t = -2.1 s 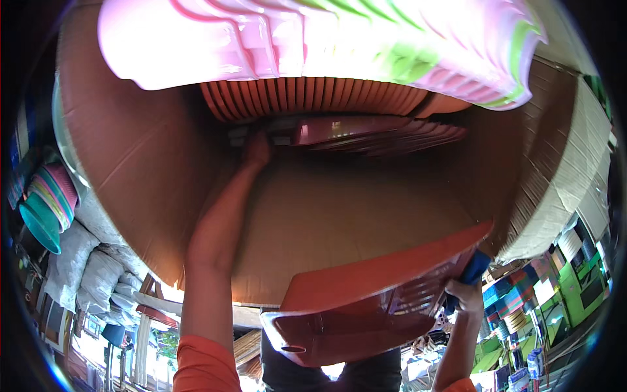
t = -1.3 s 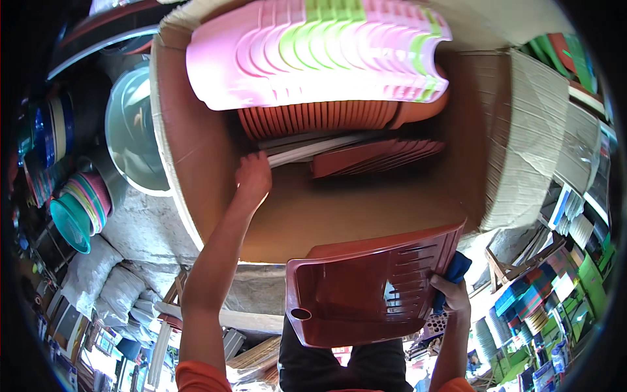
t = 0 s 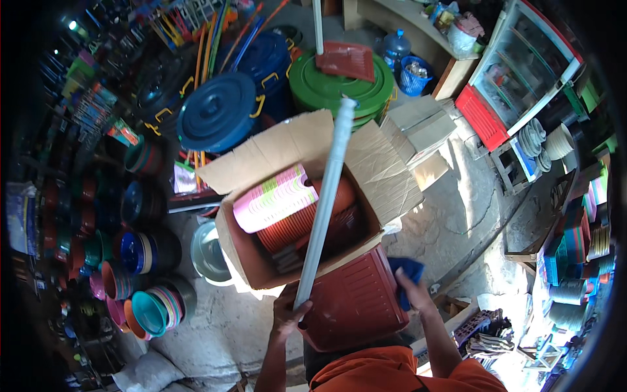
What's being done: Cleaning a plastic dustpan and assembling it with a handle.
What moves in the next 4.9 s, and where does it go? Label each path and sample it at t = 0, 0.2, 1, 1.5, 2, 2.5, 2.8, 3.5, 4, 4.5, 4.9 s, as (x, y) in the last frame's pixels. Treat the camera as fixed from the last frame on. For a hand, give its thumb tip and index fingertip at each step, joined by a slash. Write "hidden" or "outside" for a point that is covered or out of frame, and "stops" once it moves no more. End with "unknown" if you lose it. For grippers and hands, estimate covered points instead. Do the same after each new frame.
maroon plastic dustpan: (353, 302) (360, 302) (274, 309) (296, 341) (293, 349) (265, 304) (273, 281) (231, 304) (216, 299) (239, 303) (279, 299)
white ribbed plastic handle: (327, 196) (306, 183) (315, 307) (391, 328) (374, 296) (356, 293) (369, 289) (292, 304) (271, 320) (285, 291) (371, 277)
dark blue cloth: (407, 276) (427, 230) (376, 329) (373, 329) (287, 326) (265, 321) (264, 308) (354, 291) (371, 340) (405, 231) (379, 264)
left hand: (314, 305)/(310, 298) (325, 308)/(319, 300) (252, 305)/(223, 283) (284, 330)/(273, 320) (271, 330)/(259, 318) (251, 318)/(234, 314) (244, 308)/(241, 299) (214, 310)/(206, 308) (197, 306)/(189, 307) (214, 307)/(207, 304) (245, 297)/(228, 286)
right hand: (402, 271)/(397, 268) (433, 231)/(422, 224) (363, 345)/(364, 324) (349, 354)/(370, 319) (278, 340)/(284, 314) (224, 338)/(255, 321) (229, 325)/(253, 307) (343, 314)/(358, 281) (344, 374)/(354, 335) (453, 226)/(409, 202) (430, 268)/(384, 248)

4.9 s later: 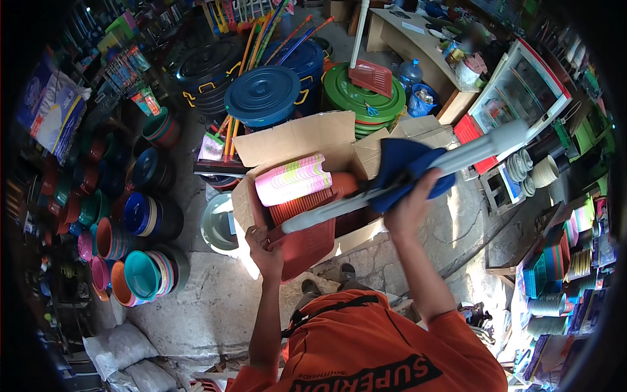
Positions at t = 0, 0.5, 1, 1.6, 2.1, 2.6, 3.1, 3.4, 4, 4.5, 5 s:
maroon plastic dustpan: (304, 245) (283, 204) (292, 207) (288, 210) (301, 241) (288, 262) (273, 307) (255, 315) (214, 337) (168, 322) (146, 322)
white ribbed plastic handle: (402, 182) (365, 266) (402, 267) (394, 259) (398, 265) (379, 258) (311, 274) (279, 367) outside (201, 365) (176, 354)
dark blue cloth: (407, 173) (350, 260) (354, 260) (353, 261) (343, 261) (334, 257) (337, 196) (280, 251) (215, 287) (163, 285) (141, 292)
left hand: (272, 241)/(260, 229) (254, 228)/(252, 221) (278, 226)/(264, 220) (279, 226)/(264, 222) (300, 245)/(281, 240) (283, 266)/(268, 266) (247, 319)/(249, 314) (232, 339)/(241, 328) (209, 363)/(209, 352) (167, 351)/(168, 340) (145, 347)/(145, 336)
right hand: (435, 170)/(408, 169) (346, 271)/(353, 256) (363, 269)/(356, 251) (338, 266)/(344, 252) (337, 274)/(346, 256) (329, 266)/(333, 254) (335, 203)/(333, 191) (279, 251)/(281, 248) (211, 289)/(215, 286) (163, 289)/(168, 288) (139, 297)/(143, 295)

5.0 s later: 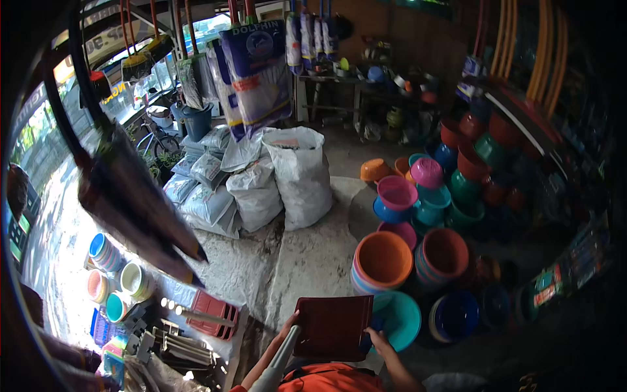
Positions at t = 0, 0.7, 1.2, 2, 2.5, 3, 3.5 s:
maroon plastic dustpan: (333, 328) (314, 269) (270, 259) (202, 256) (191, 283) (213, 307) (211, 309)
white ribbed plastic handle: (278, 363) (287, 293) (248, 273) (202, 281) (206, 264) (227, 287) (224, 292)
dark blue cloth: (372, 333) (344, 257) (292, 240) (201, 226) (176, 267) (193, 296) (194, 300)
left hand: (298, 312)/(314, 316) (273, 270)/(280, 275) (240, 280)/(249, 275) (203, 281)/(199, 282) (205, 298)/(210, 305) (236, 304)/(239, 307) (228, 304)/(230, 307)
right hand: (368, 331)/(368, 331) (335, 259)/(337, 259) (286, 240)/(293, 238) (202, 229)/(205, 226) (180, 270)/(181, 265) (196, 296)/(194, 295) (198, 299)/(193, 297)

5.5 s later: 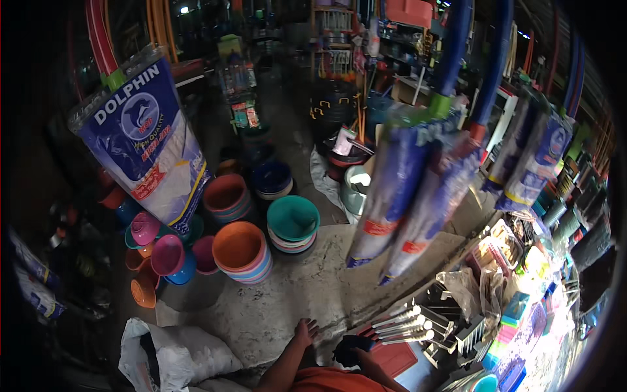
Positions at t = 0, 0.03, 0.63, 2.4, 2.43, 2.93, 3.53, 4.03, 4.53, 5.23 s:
dark blue cloth: (352, 349) (348, 344) (303, 312) (402, 239) (405, 240) (431, 225) (453, 187) (439, 176) (422, 179) (423, 184)
left hand: (306, 319)/(311, 319) (305, 318)/(311, 318) (286, 309)/(290, 310) (365, 217)/(365, 223) (368, 216)/(368, 222) (413, 205)/(413, 208) (430, 185)/(431, 191) (421, 184)/(421, 189) (404, 195)/(403, 198) (411, 199)/(404, 199)
right hand: (352, 351)/(354, 349) (349, 347)/(349, 344) (300, 311)/(303, 312) (400, 238)/(398, 242) (404, 238)/(403, 241) (431, 223)/(429, 227) (451, 185)/(450, 188) (439, 174)/(436, 177) (421, 177)/(419, 180) (420, 182)/(420, 185)

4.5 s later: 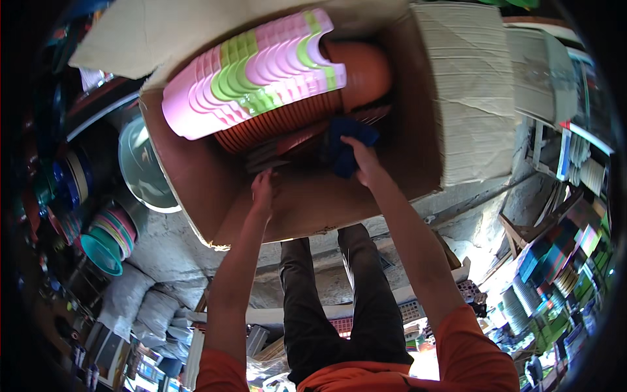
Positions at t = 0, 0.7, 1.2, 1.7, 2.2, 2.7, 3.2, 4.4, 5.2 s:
dark blue cloth: (349, 143) (359, 137) (367, 147) (369, 163) (377, 179) (381, 194) (435, 258) outside outside
maroon plastic dustpan: (313, 139) (320, 148) (321, 150) (319, 155) (321, 168) (334, 187) (356, 273) outside outside
left hand: (270, 171)/(272, 169) (300, 169)/(287, 154) (295, 174)/(288, 150) (289, 185)/(285, 163) (293, 205)/(284, 177) (292, 230)/(284, 200) (312, 302)/(281, 252) outside outside
right hand: (345, 138)/(344, 134) (353, 129)/(356, 128) (362, 135)/(369, 138) (365, 149)/(368, 154) (376, 166)/(377, 170) (381, 184)/(387, 186) (442, 251)/(435, 239) outside outside

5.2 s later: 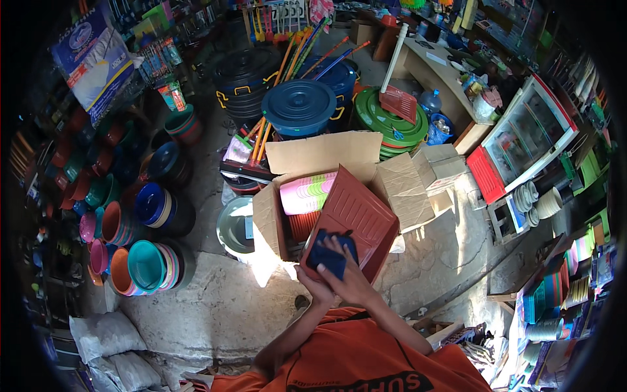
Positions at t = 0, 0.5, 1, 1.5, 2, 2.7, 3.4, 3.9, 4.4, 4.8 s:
dark blue cloth: (332, 254) (317, 265) (375, 198) (374, 213) (419, 208) (378, 241) (359, 244) (351, 256) (367, 232) (345, 260)
maroon plastic dustpan: (353, 225) (333, 219) (362, 229) (398, 221) (405, 232) (400, 224) (380, 209) (359, 206) (381, 220) (361, 210)
left hand: (292, 269)/(312, 246) (288, 259)/(308, 248) (294, 251)/(313, 233) (337, 247)/(344, 228) (343, 248)/(358, 233) (325, 235)/(348, 222) (305, 226)/(320, 213) (294, 219)/(310, 204) (352, 235)/(341, 214) (318, 214)/(311, 203)
right hand: (319, 272)/(319, 251) (309, 289)/(304, 259) (355, 214)/(366, 195) (364, 225)/(357, 214) (394, 228)/(410, 194) (373, 261)/(367, 235) (351, 266)/(344, 240) (348, 274)/(352, 243) (363, 238)/(354, 232) (350, 280)/(349, 256)

